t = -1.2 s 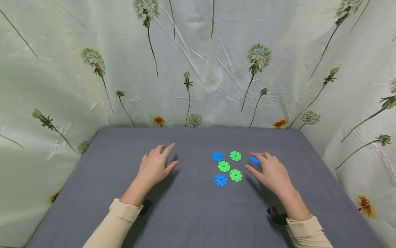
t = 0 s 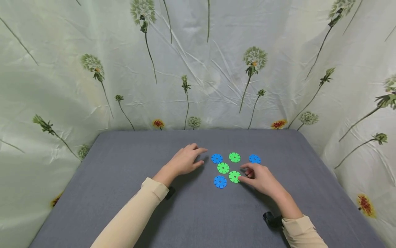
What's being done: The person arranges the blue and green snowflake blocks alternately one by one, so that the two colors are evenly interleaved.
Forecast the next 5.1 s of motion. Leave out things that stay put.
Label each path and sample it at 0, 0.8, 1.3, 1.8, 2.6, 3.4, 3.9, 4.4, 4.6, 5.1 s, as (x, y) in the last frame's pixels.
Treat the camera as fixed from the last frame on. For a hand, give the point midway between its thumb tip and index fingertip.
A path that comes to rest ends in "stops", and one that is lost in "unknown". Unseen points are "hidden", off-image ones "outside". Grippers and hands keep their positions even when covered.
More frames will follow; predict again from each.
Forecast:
blue snowflake block: (217, 158) (217, 158) (217, 159) (216, 159) (207, 161) (205, 162) stops
left hand: (204, 157) (212, 159) (213, 162) (213, 163) (204, 164) (206, 162) (206, 163) stops

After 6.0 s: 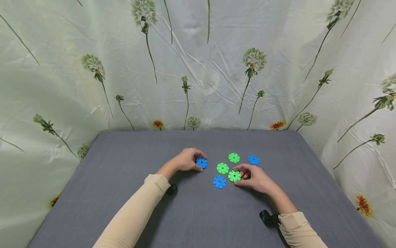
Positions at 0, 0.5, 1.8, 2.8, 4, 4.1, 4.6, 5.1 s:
blue snowflake block: (202, 163) (189, 154) (167, 152) stops
green snowflake block: (235, 176) (235, 176) (234, 176) (235, 175) (213, 150) (210, 149) (195, 149) (186, 150)
left hand: (203, 166) (190, 156) (167, 153) (164, 153) stops
right hand: (232, 178) (232, 179) (232, 178) (233, 178) (211, 153) (207, 151) (192, 152) (182, 152)

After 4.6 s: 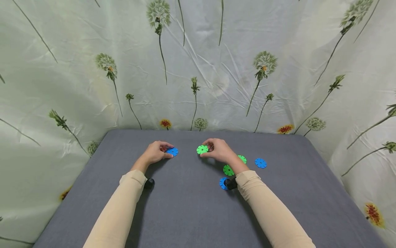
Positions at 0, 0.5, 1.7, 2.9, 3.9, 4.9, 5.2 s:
green snowflake block: (202, 149) (193, 150) (187, 151) stops
right hand: (199, 152) (189, 152) (184, 153) (183, 152) (183, 152) (187, 149) (194, 148)

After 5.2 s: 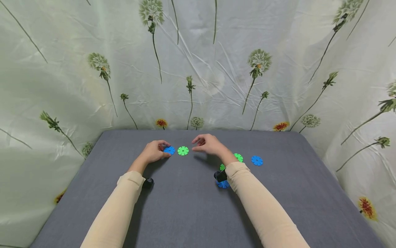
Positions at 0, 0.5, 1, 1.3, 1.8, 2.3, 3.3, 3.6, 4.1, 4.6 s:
left hand: (167, 151) (172, 150) (180, 149) (182, 150) stops
right hand: (190, 147) (208, 156) (219, 170) (223, 178) (223, 184) (222, 186) stops

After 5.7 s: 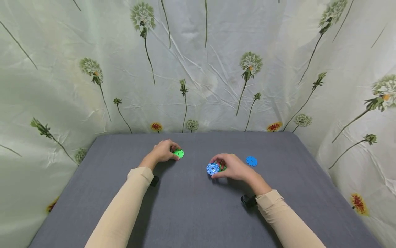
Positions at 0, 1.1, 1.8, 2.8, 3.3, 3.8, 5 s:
blue snowflake block: (213, 169) (197, 155) (193, 155) stops
right hand: (209, 172) (193, 156) (189, 156) (187, 156) (187, 155) (187, 155) (198, 153)

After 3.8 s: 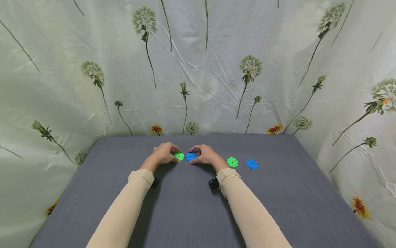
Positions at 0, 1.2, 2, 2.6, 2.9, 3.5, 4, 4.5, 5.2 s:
left hand: (179, 157) (179, 158) (183, 156) (191, 157) stops
right hand: (187, 158) (198, 155) (213, 160) (219, 161) (221, 162) (221, 170) (219, 173) (218, 174) (216, 172)

